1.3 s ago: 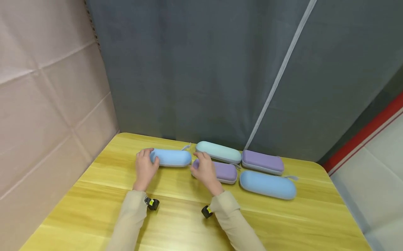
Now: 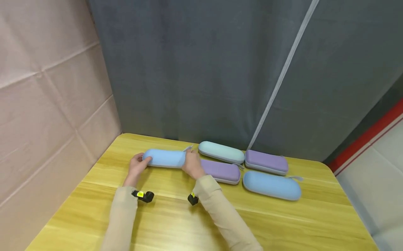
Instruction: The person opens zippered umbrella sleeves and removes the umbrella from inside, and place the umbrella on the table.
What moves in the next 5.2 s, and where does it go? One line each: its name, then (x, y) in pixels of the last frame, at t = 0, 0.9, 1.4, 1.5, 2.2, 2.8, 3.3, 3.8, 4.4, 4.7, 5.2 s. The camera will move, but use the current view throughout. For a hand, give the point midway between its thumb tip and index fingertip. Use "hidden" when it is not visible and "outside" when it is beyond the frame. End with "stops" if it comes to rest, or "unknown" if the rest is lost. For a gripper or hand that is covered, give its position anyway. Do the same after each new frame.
light blue zippered umbrella case: (166, 158) (159, 177) (167, 187) (171, 188) (194, 198) (211, 205) (213, 208) stops
left hand: (144, 157) (135, 175) (144, 184) (148, 186) (170, 195) (185, 204) (190, 204) stops
right hand: (186, 159) (181, 178) (189, 192) (193, 194) (216, 204) (234, 212) (238, 212) (236, 203) (235, 201) (238, 201) (246, 206)

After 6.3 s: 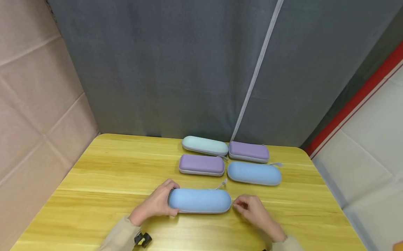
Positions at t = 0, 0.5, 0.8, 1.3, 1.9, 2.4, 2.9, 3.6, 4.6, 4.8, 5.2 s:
light blue zippered umbrella case: (200, 201) (200, 200) (200, 200) (199, 200) (199, 200) (198, 201) (197, 202) (197, 203) (196, 204) (195, 204) (194, 208)
left hand: (178, 203) (178, 202) (178, 203) (178, 204) (178, 206) (177, 209) (177, 215) (179, 221) (185, 228) stops
right hand: (234, 208) (232, 212) (231, 214) (229, 214) (223, 214) (221, 213) (218, 212) (213, 213) (208, 218) stops

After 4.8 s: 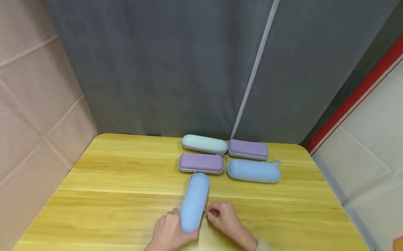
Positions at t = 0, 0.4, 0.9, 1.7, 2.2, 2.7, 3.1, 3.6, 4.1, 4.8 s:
light blue zippered umbrella case: (195, 202) (194, 206) (192, 208) (194, 209) (199, 207) (202, 202) (203, 201) (206, 196) stops
left hand: (188, 228) (186, 226) (199, 183) (191, 184) (186, 188) (185, 190) (185, 190) (185, 191) (185, 191) (187, 189)
right hand: (207, 216) (206, 217) (206, 217) (209, 216) (218, 213) (226, 207) (231, 206) (238, 205) stops

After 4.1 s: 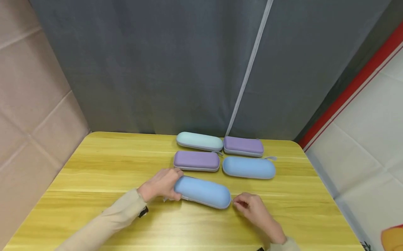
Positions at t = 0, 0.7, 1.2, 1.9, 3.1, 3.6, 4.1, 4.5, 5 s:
light blue zippered umbrella case: (201, 192) (201, 192) (202, 190) (202, 188) (201, 187) (201, 187) (202, 188) (202, 195) (201, 201)
left hand: (180, 189) (183, 187) (182, 186) (183, 186) (182, 187) (182, 188) (183, 189) (183, 189) (188, 181)
right hand: (234, 205) (235, 205) (235, 206) (230, 206) (210, 204) (198, 206) (209, 198) (222, 198) (215, 219)

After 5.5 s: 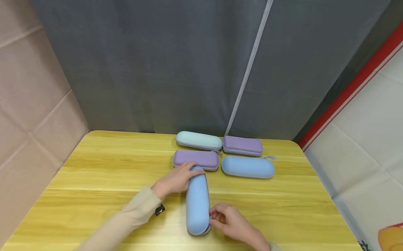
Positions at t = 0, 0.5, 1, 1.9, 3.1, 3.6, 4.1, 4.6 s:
light blue zippered umbrella case: (198, 199) (198, 200) (196, 199) (191, 199) (187, 201) (168, 200) (133, 198) (98, 200)
folded blue and black umbrella: hidden hidden (204, 204) (201, 198) (207, 197) (229, 196) (254, 204) (281, 210)
left hand: (197, 176) (196, 182) (192, 183) (186, 183) (182, 184) (160, 184) (122, 184) (85, 189)
right hand: (209, 222) (208, 219) (207, 216) (198, 191) (205, 188) (228, 189) (255, 196) (283, 203)

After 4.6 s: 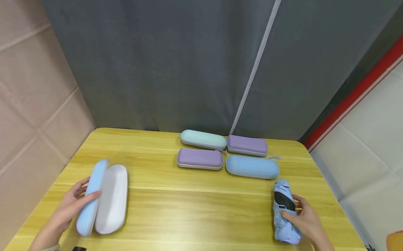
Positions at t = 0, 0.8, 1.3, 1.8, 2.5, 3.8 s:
light blue zippered umbrella case: (103, 197) (81, 201) (77, 202) (75, 202) (69, 202) (65, 202)
folded blue and black umbrella: (285, 212) (303, 220) (306, 217) (305, 217) (309, 218) (309, 218)
left hand: (91, 186) (78, 190) (77, 192) (74, 191) (62, 188) (171, 151)
right hand: (288, 205) (304, 212) (307, 214) (304, 212) (296, 195) (217, 157)

